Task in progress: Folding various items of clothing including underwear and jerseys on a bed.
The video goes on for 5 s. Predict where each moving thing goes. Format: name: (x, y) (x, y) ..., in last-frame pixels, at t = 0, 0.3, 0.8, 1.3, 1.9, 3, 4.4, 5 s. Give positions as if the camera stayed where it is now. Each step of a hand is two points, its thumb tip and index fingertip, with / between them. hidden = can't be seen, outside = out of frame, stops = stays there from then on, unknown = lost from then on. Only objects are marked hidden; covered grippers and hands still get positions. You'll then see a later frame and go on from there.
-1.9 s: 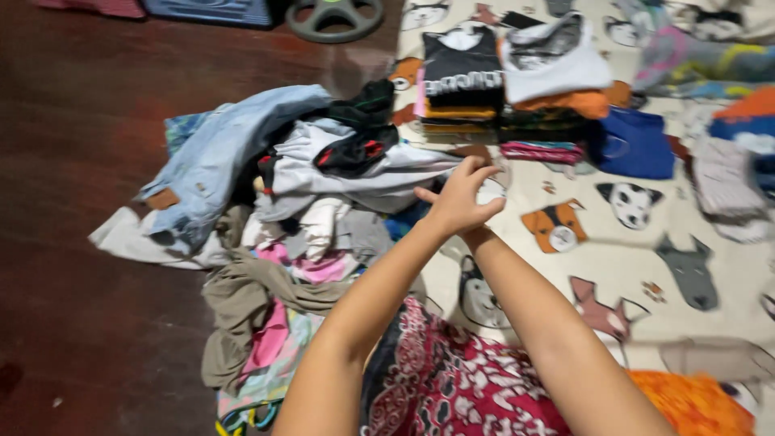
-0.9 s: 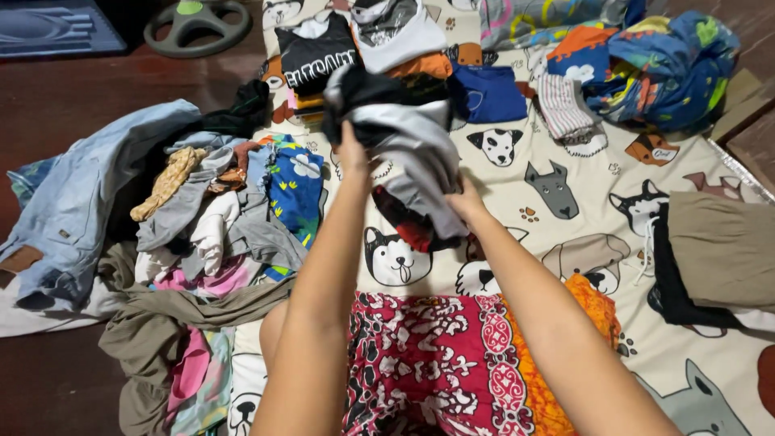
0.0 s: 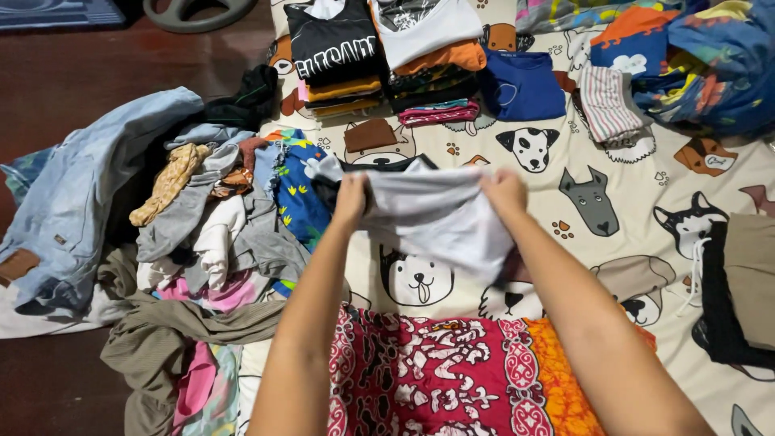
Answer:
white jersey with black and red trim: (430, 216) (426, 195) (425, 193) (449, 169) (435, 147) (494, 124) (447, 219) (448, 189)
left hand: (363, 175)/(360, 176) (374, 167)/(373, 135) (379, 227)/(371, 173) (370, 127)/(376, 111) (327, 89)/(326, 106) (332, 78)/(327, 53) (353, 159)/(328, 146) (388, 242)/(388, 233)
right hand: (479, 179)/(494, 184) (441, 200)/(449, 193) (485, 165)/(483, 169) (547, 106)/(550, 105) (569, 101)/(563, 85) (701, 66)/(716, 51) (538, 161)/(550, 154) (556, 262)/(553, 248)

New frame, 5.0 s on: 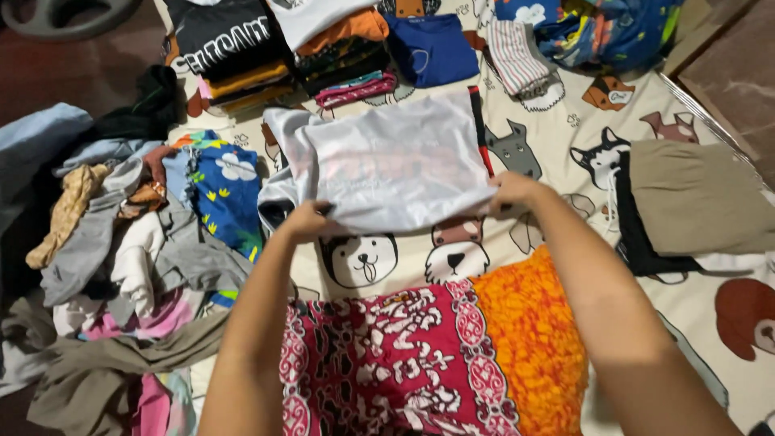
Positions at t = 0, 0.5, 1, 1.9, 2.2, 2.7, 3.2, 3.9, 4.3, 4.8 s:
white jersey with black and red trim: (387, 167) (403, 161) (391, 178) (393, 162) (394, 139) (405, 129) (389, 173) (419, 162) (399, 170) (421, 171)
left hand: (338, 229)/(337, 220) (321, 200)/(321, 174) (310, 223)/(314, 205) (320, 210)/(323, 195) (307, 160)/(312, 151) (287, 124)/(293, 118) (315, 213)/(312, 209) (302, 202)/(293, 192) (252, 216)/(250, 205) (355, 211)/(348, 205)
right hand: (498, 218)/(494, 205) (513, 159)/(514, 137) (495, 213)/(495, 200) (494, 191)/(492, 178) (512, 91)/(510, 92) (536, 69)/(515, 76) (495, 143)/(494, 146) (564, 84)/(568, 81) (530, 136)/(532, 138) (519, 160)/(521, 162)

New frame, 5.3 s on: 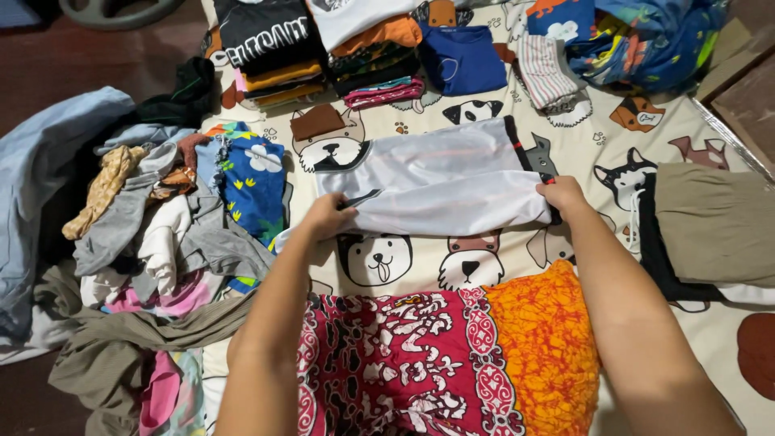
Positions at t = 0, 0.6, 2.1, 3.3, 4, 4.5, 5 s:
white jersey with black and red trim: (434, 182) (422, 156) (406, 171) (400, 173) stops
left hand: (356, 212)/(346, 206) (296, 150)/(292, 159) (356, 220)/(332, 233) (374, 227)/(381, 202) (270, 222)/(266, 217) (390, 224)/(381, 197) (386, 222)/(381, 195)
right hand: (537, 187)/(541, 188) (587, 95)/(588, 99) (516, 197)/(523, 212) (411, 204)/(406, 183) (360, 219)/(378, 188) (433, 221)/(440, 192) (480, 179)/(498, 158)

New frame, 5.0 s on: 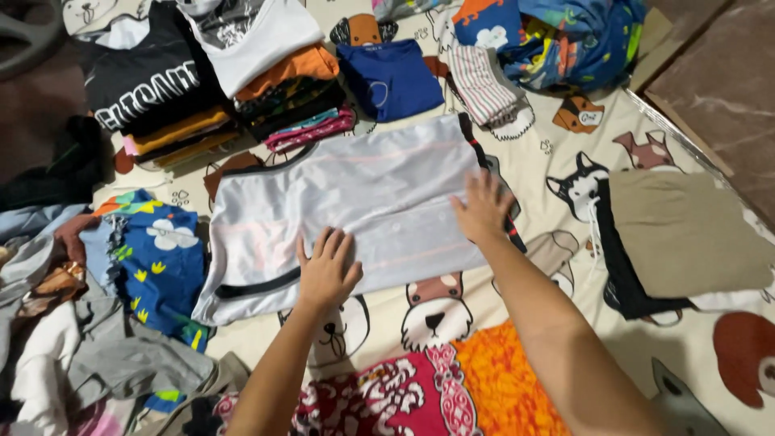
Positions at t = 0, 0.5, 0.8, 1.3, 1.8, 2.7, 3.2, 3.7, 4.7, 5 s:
white jersey with black and red trim: (363, 216) (363, 216) (365, 227) (366, 249) (359, 253) (383, 235) (382, 240) (382, 246) (378, 247) (374, 248)
left hand: (358, 266)/(348, 235) (337, 183)/(320, 150) (338, 174)/(336, 163) (334, 245)/(348, 229) (358, 269)/(355, 247) (286, 231)/(274, 218) (272, 255)/(251, 251) (298, 273)/(285, 259) (417, 279)/(416, 241) (426, 238)/(417, 209)
right hand: (453, 199)/(470, 172) (397, 167)/(392, 145) (416, 165)/(405, 146) (484, 211)/(478, 205) (475, 200)/(488, 210) (349, 249)/(351, 214) (373, 255)/(355, 228) (378, 265)/(369, 233) (518, 203)/(521, 203) (428, 222)/(424, 197)

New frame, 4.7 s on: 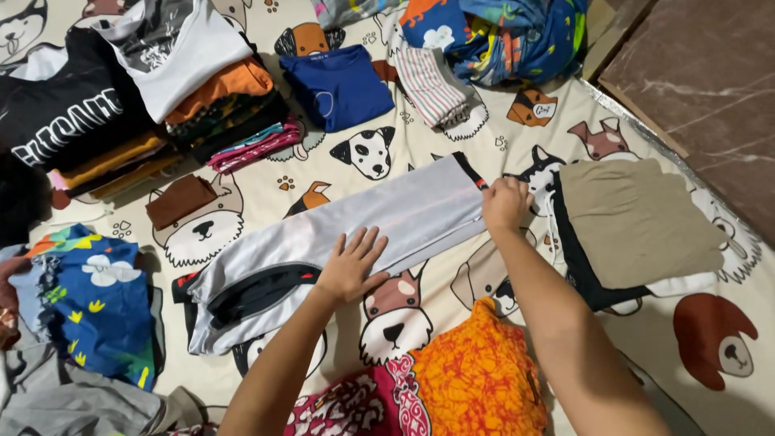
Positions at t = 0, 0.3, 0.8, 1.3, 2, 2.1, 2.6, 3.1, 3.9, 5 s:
white jersey with black and red trim: (345, 248) (342, 249) (339, 250) (323, 267) (303, 267) (304, 265) (291, 266) (298, 260) (262, 271) (269, 261)
left hand: (387, 277)/(383, 238) (394, 234)/(384, 206) (403, 248)/(385, 209) (360, 228)/(361, 225) (361, 252)/(333, 222) (361, 250)/(333, 220) (299, 231)/(306, 229) (328, 256)/(311, 264) (280, 278)/(249, 249) (247, 245)/(273, 243)
right hand: (487, 191)/(490, 191) (396, 218)/(390, 193) (454, 193)/(479, 189) (399, 214)/(387, 195) (376, 226)/(382, 198) (381, 219)/(398, 191) (314, 242)/(314, 214) (344, 239)/(326, 219) (286, 259)/(285, 227) (306, 299)/(267, 291)

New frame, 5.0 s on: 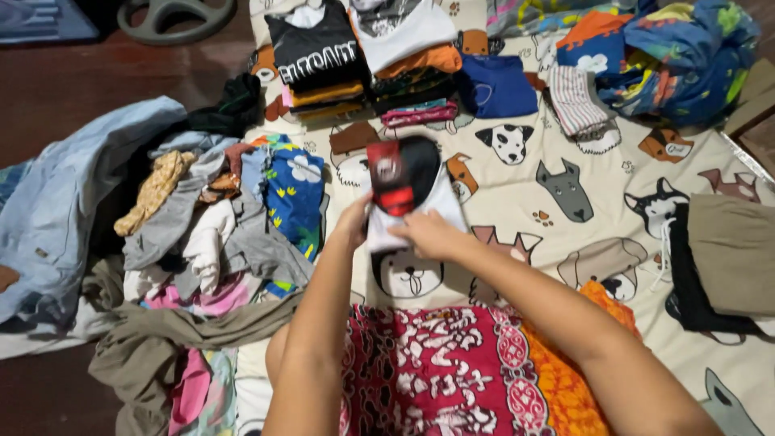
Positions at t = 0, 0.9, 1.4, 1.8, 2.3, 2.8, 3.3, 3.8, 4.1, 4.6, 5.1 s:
white jersey with black and red trim: (409, 194) (436, 190) (510, 96) (492, 86) stops
small light grey garment: (163, 224) (163, 224) (163, 224) (163, 224) (163, 224) (163, 224) (163, 224) (163, 224) (174, 215) (338, 165) (391, 196)
left hand: (372, 190)/(389, 197) (405, 204)/(401, 183) (479, 131)/(474, 91) (469, 128)/(453, 94) (482, 156)/(472, 127) (403, 183)/(387, 152) (290, 214)/(258, 179) (195, 228)/(176, 214) (217, 208)/(217, 205) (333, 166)/(316, 150) (393, 171)/(381, 164)
right hand: (415, 240)/(388, 224) (458, 206)/(448, 201) (528, 124)/(519, 103) (490, 120)/(504, 107) (480, 135)/(497, 115) (415, 167)/(424, 138) (293, 210)/(294, 173) (248, 227)/(242, 191) (249, 228)/(247, 183) (367, 132)/(359, 135) (411, 160)/(408, 158)

